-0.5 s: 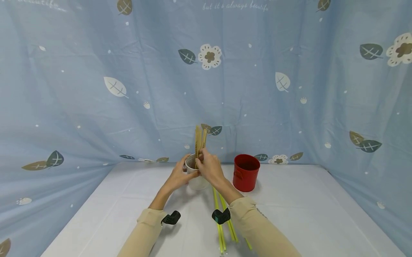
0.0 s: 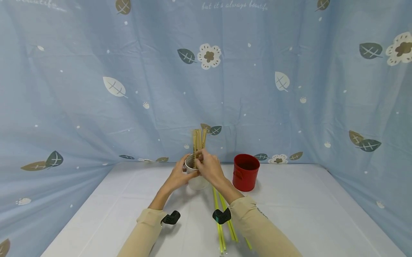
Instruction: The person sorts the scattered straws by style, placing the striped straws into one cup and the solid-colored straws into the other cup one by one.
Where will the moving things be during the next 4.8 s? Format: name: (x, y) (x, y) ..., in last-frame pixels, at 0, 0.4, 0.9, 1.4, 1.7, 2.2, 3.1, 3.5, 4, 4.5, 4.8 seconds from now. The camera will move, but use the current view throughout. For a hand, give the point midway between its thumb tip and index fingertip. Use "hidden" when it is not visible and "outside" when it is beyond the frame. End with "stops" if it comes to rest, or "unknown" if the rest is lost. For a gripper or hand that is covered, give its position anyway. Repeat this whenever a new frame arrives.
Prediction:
left hand: (193, 163) (192, 163) (192, 164) (193, 163) (193, 163) (192, 163) (192, 157) (199, 155) (206, 159) (207, 162) (210, 165)
right hand: (194, 157) (193, 157) (195, 158) (197, 162) (201, 168) (205, 172) (211, 170) (217, 165) (227, 160) (232, 157) (239, 154)

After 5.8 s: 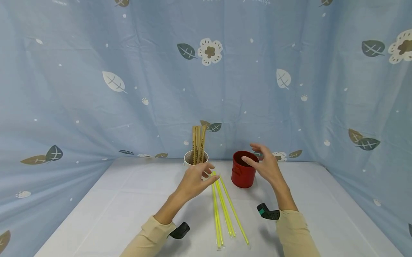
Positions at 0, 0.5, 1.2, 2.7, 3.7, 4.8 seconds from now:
yellow-green straw: (216, 209) (216, 209) (216, 209) (211, 208) (207, 204) (211, 196)
yellow-green straw: (218, 208) (218, 208) (218, 208) (213, 209) (207, 210) (213, 212)
left hand: (215, 175) (216, 184) (215, 196) (210, 200) (211, 192) (213, 185)

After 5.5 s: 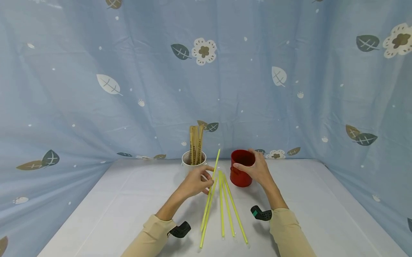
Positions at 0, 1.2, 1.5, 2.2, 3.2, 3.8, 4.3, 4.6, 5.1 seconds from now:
yellow-green straw: (210, 190) (214, 172) (217, 162) (221, 132) (236, 130) (238, 143) (238, 147) stops
left hand: (213, 178) (214, 160) (216, 153) (220, 127) (235, 125) (237, 138) (237, 143) stops

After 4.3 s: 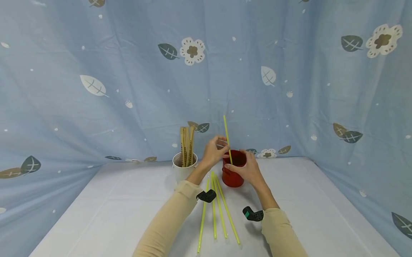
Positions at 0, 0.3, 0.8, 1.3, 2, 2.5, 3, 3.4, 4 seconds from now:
left hand: (228, 144) (228, 144) (227, 144) (224, 145) (222, 158) (218, 165) (215, 174) (215, 184) (210, 192)

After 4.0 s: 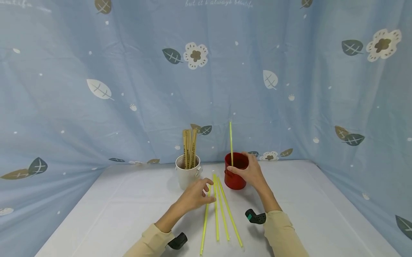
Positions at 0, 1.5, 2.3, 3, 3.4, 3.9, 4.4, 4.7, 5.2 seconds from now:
yellow-green straw: (206, 216) (205, 216) (199, 216) (198, 216) (200, 212) (203, 207) (204, 202) (206, 198) (208, 194)
left hand: (213, 194) (207, 208) (200, 209) (200, 208) (202, 203) (206, 193) (207, 188) (208, 185) (209, 182)

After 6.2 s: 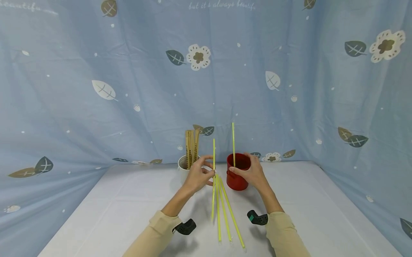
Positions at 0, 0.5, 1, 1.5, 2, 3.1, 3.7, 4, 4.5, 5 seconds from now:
yellow-green straw: (214, 178) (218, 168) (218, 147) (221, 136) (227, 134) (232, 148) stops
left hand: (214, 165) (217, 156) (217, 142) (220, 129) (225, 128) (232, 146) (233, 150) (232, 148) (229, 148) (226, 152)

